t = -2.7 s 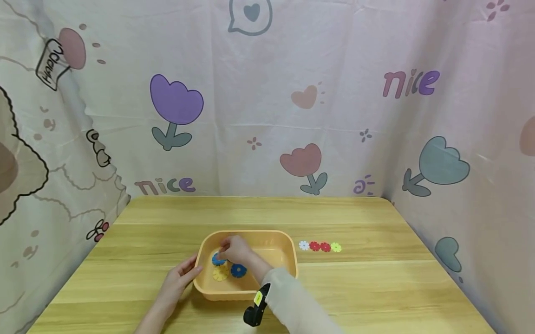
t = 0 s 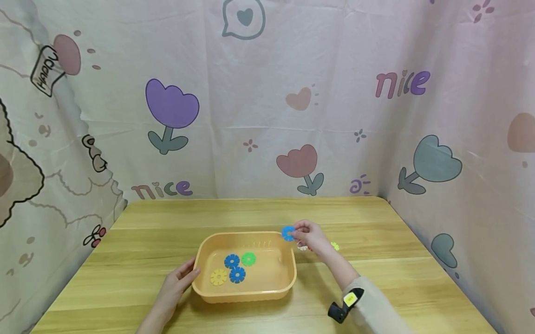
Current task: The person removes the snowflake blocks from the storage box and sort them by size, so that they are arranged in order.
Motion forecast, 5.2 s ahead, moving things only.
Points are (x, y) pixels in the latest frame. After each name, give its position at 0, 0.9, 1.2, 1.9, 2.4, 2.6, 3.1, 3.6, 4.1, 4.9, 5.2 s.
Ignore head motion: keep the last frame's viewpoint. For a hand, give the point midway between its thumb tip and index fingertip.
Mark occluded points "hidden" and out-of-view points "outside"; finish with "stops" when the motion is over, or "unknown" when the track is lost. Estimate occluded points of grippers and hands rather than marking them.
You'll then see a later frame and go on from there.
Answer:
blue snowflake block: (288, 234) (344, 240) (348, 244) stops
right hand: (287, 234) (345, 241) (347, 244) (347, 247) (348, 246) (350, 242) (336, 226) (300, 225) (262, 239) (232, 269) (231, 274)

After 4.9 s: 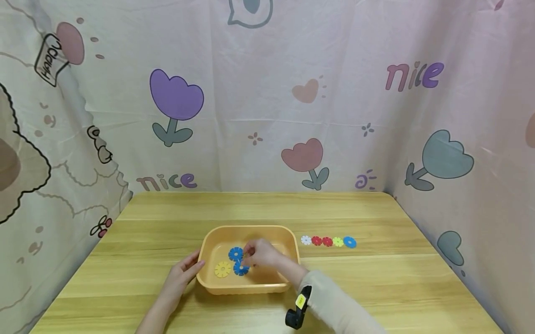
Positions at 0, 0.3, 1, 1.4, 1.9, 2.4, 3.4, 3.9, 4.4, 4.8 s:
blue snowflake block: (241, 268) (241, 268) (244, 266) (248, 257) (268, 243) (302, 231) (371, 235) (363, 241) stops
right hand: (236, 263) (235, 268) (237, 268) (240, 255) (263, 241) (300, 230) (372, 236) (366, 241) stops

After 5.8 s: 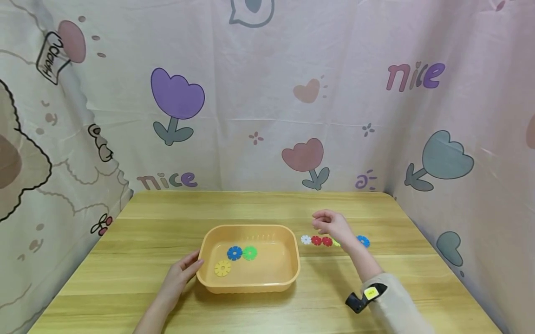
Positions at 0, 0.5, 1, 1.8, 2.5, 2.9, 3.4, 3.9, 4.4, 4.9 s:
green snowflake block: (250, 252) (250, 252) (250, 252) (250, 253) (254, 255) (267, 240) (306, 225) (354, 227) (373, 233) (378, 241)
right hand: (309, 222) (265, 232) (246, 247) (246, 257) (250, 253) (263, 237) (304, 225) (352, 231) (373, 235) (381, 242)

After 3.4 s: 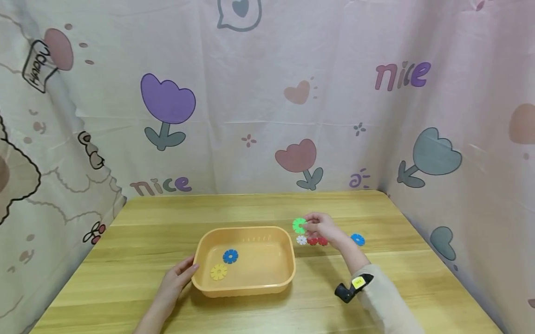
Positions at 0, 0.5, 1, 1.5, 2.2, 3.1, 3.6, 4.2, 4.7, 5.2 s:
green snowflake block: (300, 225) (348, 226) (367, 231) (372, 238) stops
blue snowflake block: (230, 256) (230, 256) (230, 256) (230, 256) (230, 256) (230, 256) (230, 256) (231, 254) (236, 255) (254, 242)
right hand: (299, 226) (346, 229) (367, 233) (376, 240) (374, 237) (244, 231) (225, 252) (226, 258) (231, 255) (251, 240)

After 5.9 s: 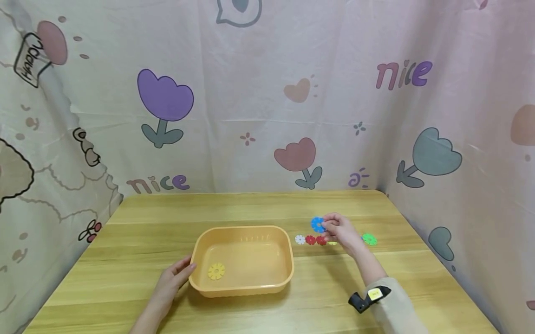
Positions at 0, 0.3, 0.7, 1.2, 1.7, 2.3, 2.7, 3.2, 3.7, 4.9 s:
blue snowflake block: (318, 225) (344, 224) (369, 225) (385, 233) (385, 238) stops
right hand: (318, 224) (343, 225) (367, 228) (386, 236) (389, 242) (390, 244) (384, 235) (346, 217) (301, 221) (215, 261)

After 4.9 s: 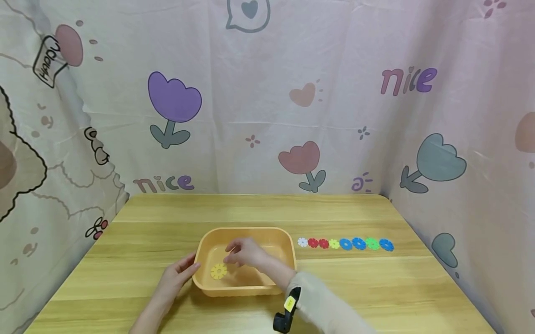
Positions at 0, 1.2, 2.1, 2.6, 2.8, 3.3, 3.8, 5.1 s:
large yellow snowflake block: (218, 271) (219, 271) (244, 253) (281, 234) (298, 229) (340, 224) (379, 229) (401, 246)
right hand: (219, 260) (215, 276) (240, 251) (279, 234) (297, 232) (342, 227) (382, 232) (407, 253)

